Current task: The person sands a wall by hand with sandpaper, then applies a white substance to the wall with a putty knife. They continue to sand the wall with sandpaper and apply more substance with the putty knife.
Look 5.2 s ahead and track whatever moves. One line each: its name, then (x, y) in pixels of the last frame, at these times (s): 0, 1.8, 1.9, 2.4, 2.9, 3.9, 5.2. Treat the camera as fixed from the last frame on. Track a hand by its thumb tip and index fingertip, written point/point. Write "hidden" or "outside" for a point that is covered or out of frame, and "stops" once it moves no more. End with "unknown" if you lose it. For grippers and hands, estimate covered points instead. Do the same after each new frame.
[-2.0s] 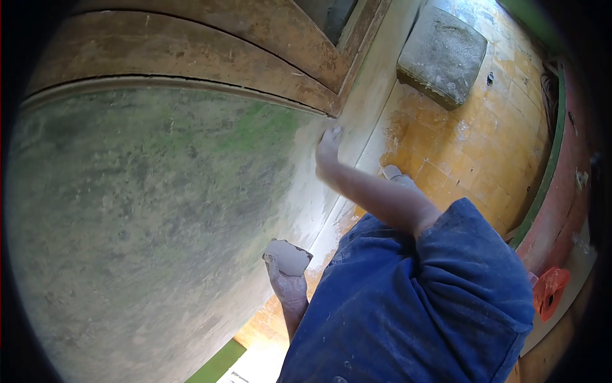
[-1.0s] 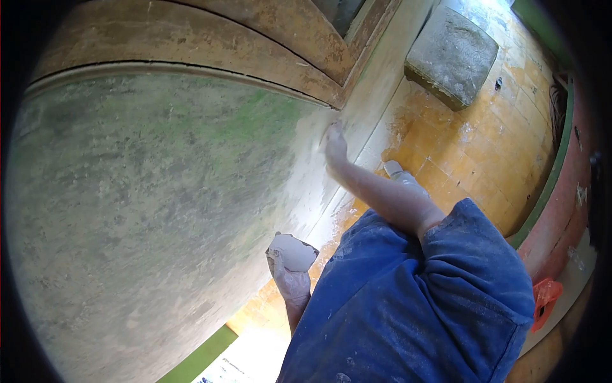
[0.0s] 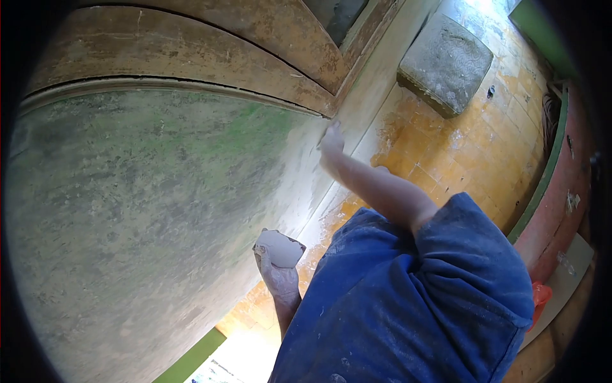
flat dusty gray sandpaper sheet: (280, 248) (295, 256) (295, 257) (293, 257) (294, 254) (291, 259) (300, 249)
small folded sandpaper piece: (326, 135) (324, 140) (308, 160) (306, 133) (276, 162) (290, 150) (286, 138)
left hand: (263, 247)/(265, 232) (285, 252)/(290, 250) (285, 251)/(290, 249) (283, 253)/(286, 246) (286, 251)/(289, 245) (283, 255)/(286, 249) (290, 245)/(294, 240)
right hand: (336, 127)/(327, 130) (324, 146)/(331, 130) (303, 166)/(318, 145) (296, 140)/(304, 123) (271, 170)/(269, 163) (279, 166)/(281, 155) (280, 149)/(276, 135)

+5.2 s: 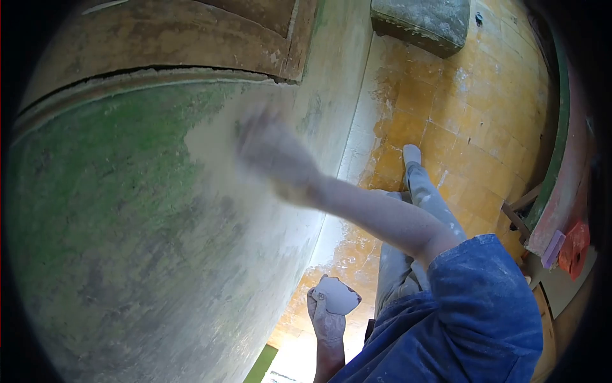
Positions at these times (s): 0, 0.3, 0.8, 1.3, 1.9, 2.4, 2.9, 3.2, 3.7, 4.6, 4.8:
flat dusty gray sandpaper sheet: (337, 295) (353, 283) (348, 278) (342, 286) (333, 291) (330, 295) (335, 289) (334, 289) (338, 291) (338, 295) (339, 297)
small folded sandpaper piece: (252, 136) (260, 136) (253, 143) (248, 84) (235, 215) (256, 158) (304, 168) (252, 152) (232, 137) (243, 189) (217, 160)
left hand: (321, 295)/(323, 284) (337, 282)/(340, 273) (332, 276)/(335, 267) (329, 283)/(332, 274) (318, 288)/(323, 278) (318, 292)/(321, 283) (323, 285)/(327, 275) (321, 285)/(326, 275) (326, 287)/(331, 277) (327, 293)/(331, 283) (328, 294)/(331, 285)
right hand: (250, 160)/(230, 138) (268, 155)/(247, 138) (256, 170)/(236, 155) (244, 116)/(222, 92) (246, 223)/(223, 222) (256, 182)/(240, 172) (300, 176)/(300, 157) (248, 166)/(243, 141) (234, 162)/(215, 151) (244, 201)/(231, 194) (220, 171)/(204, 162)

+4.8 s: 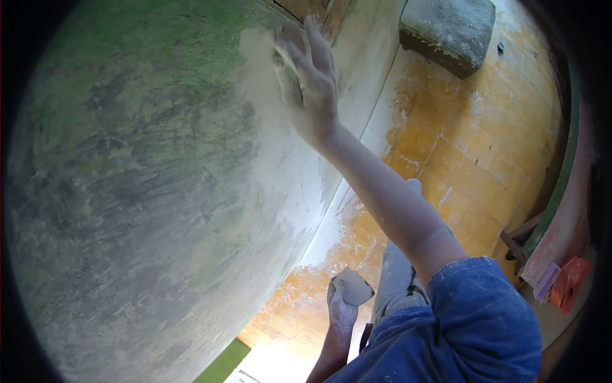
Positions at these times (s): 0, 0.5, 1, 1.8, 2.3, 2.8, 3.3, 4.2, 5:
flat dusty gray sandpaper sheet: (352, 287) (350, 287) (347, 289) (342, 293) (340, 293) (340, 292) (339, 293) (340, 294) (338, 306)
small folded sandpaper piece: (292, 46) (267, 102) (284, 108) (307, 109) (315, 74) (311, 92) (319, 71) (299, 84) (321, 147)
left hand: (340, 282)/(344, 272) (337, 282)/(341, 271) (332, 284)/(337, 273) (331, 287)/(336, 279) (328, 286)/(333, 278) (328, 288)/(333, 278) (327, 289)/(330, 281) (332, 290)/(330, 285) (330, 303)/(327, 298)
right hand: (285, 63)/(278, 42) (275, 119)/(250, 110) (286, 130)/(266, 120) (285, 133)/(289, 108) (296, 86)/(308, 48) (286, 109)/(305, 65) (287, 83)/(314, 44) (265, 102)/(292, 51) (319, 155)/(328, 140)

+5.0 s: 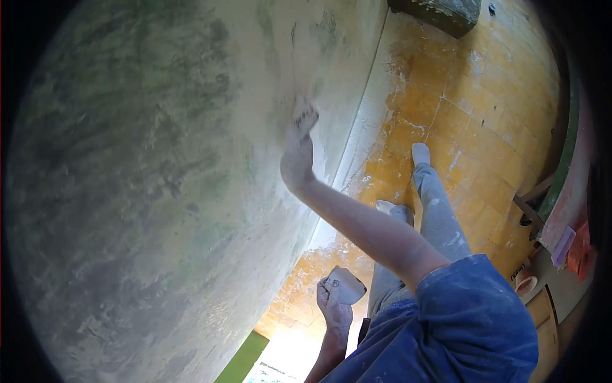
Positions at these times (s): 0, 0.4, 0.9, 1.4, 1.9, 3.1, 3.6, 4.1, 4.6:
flat dusty gray sandpaper sheet: (344, 286) (338, 288) (336, 287) (337, 283) (340, 282) (366, 252) (358, 268) (339, 298) (338, 299)
small folded sandpaper piece: (305, 117) (316, 127) (318, 140) (310, 127) (315, 50) (257, 36) (306, 118) (302, 160) (281, 145)
left hand: (336, 284)/(333, 278) (330, 287)/(328, 282) (328, 283)/(327, 278) (328, 280)/(328, 276) (331, 276)/(332, 272) (352, 248)/(352, 244) (344, 263)/(345, 260) (328, 292)/(331, 287) (327, 294)/(329, 289)
right hand: (306, 126)/(311, 109) (305, 131)/(304, 125) (310, 133)/(305, 136) (291, 132)/(293, 125) (303, 64)/(305, 48) (245, 70)/(240, 28) (297, 122)/(302, 107) (284, 154)/(290, 138) (285, 154)/(293, 134)

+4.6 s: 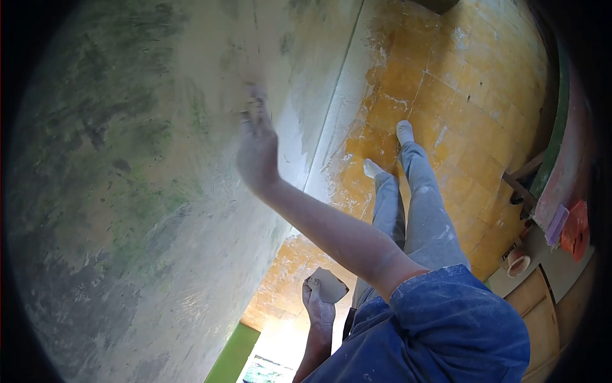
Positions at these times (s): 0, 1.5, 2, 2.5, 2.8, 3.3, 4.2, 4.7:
flat dusty gray sandpaper sheet: (328, 285) (326, 273) (328, 268) (323, 257) (320, 256) (304, 269) (266, 106) (279, 169)
small folded sandpaper piece: (252, 105) (293, 98) (292, 64) (295, 82) (293, 79) (226, 100) (503, 52) (467, 39)
left hand: (315, 280)/(317, 274) (315, 268)/(316, 261) (315, 263)/(318, 254) (309, 250)/(311, 242) (305, 248)/(308, 241) (293, 266)/(291, 252) (263, 117)/(267, 109) (272, 176)/(266, 166)
right hand: (257, 115)/(265, 94) (287, 96)/(291, 83) (292, 64)/(293, 59) (291, 88)/(286, 95) (290, 83)/(286, 91) (222, 102)/(214, 102) (493, 44)/(495, 50) (454, 43)/(465, 39)

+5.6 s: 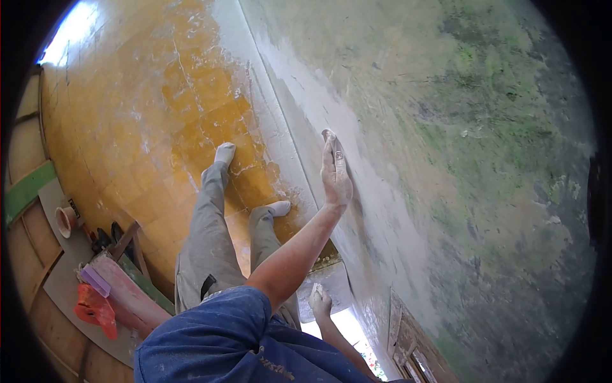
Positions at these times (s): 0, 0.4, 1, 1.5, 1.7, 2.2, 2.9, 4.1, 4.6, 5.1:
flat dusty gray sandpaper sheet: (331, 144) (337, 150) (335, 138) (335, 133) (340, 132) (326, 107) (340, 119) (326, 108) (342, 122) (368, 171)
small folded sandpaper piece: (317, 292) (318, 289) (318, 285) (317, 285) (317, 285) (315, 286) (321, 273) (322, 277) (320, 278) (326, 294)
left hand: (341, 154)/(333, 136) (357, 162)/(345, 140) (337, 141)/(324, 127) (344, 141)/(331, 126) (356, 143)/(343, 126) (339, 114)/(329, 101) (351, 125)/(340, 105) (337, 118)/(336, 112) (356, 138)/(355, 120) (362, 150)/(358, 138)
right hand: (316, 291)/(318, 286) (319, 285)/(317, 282) (317, 285)/(315, 282) (317, 284)/(317, 280) (317, 284)/(316, 280) (315, 284)/(315, 280) (319, 270)/(316, 265) (323, 278)/(323, 269) (320, 276)/(322, 268) (321, 282)/(317, 281)

